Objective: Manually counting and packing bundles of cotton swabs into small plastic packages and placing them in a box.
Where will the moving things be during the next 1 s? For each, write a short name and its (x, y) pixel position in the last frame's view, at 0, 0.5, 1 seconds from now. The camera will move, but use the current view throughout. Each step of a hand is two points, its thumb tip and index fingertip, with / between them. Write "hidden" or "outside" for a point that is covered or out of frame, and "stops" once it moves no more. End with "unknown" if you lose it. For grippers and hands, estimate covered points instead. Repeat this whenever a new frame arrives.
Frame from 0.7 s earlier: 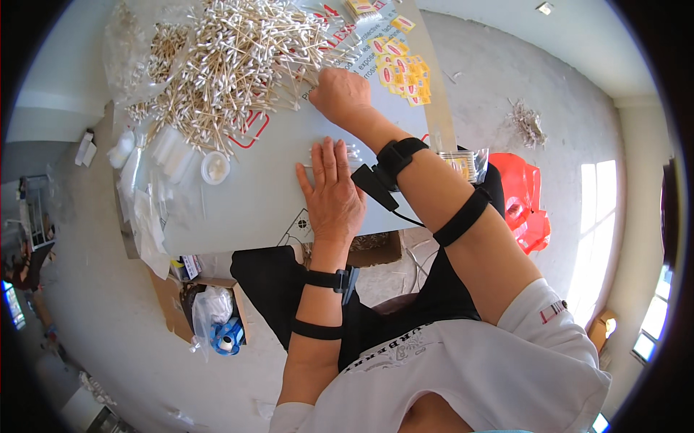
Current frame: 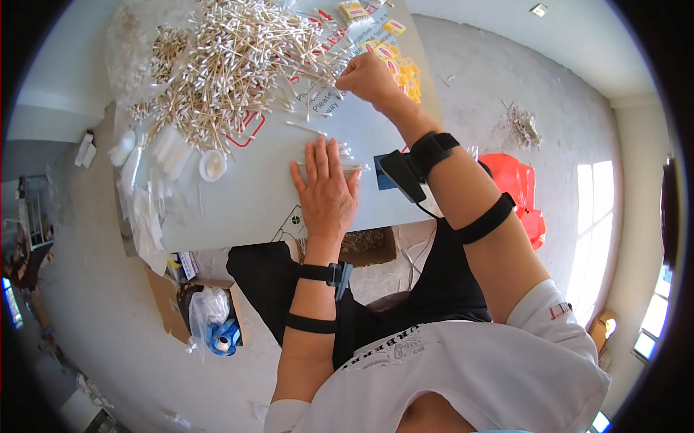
small bunch of cotton swabs: (331, 83) (343, 88) (330, 140)
right hand: (340, 91)/(345, 82) (355, 100)/(358, 88) (354, 142)/(353, 140)

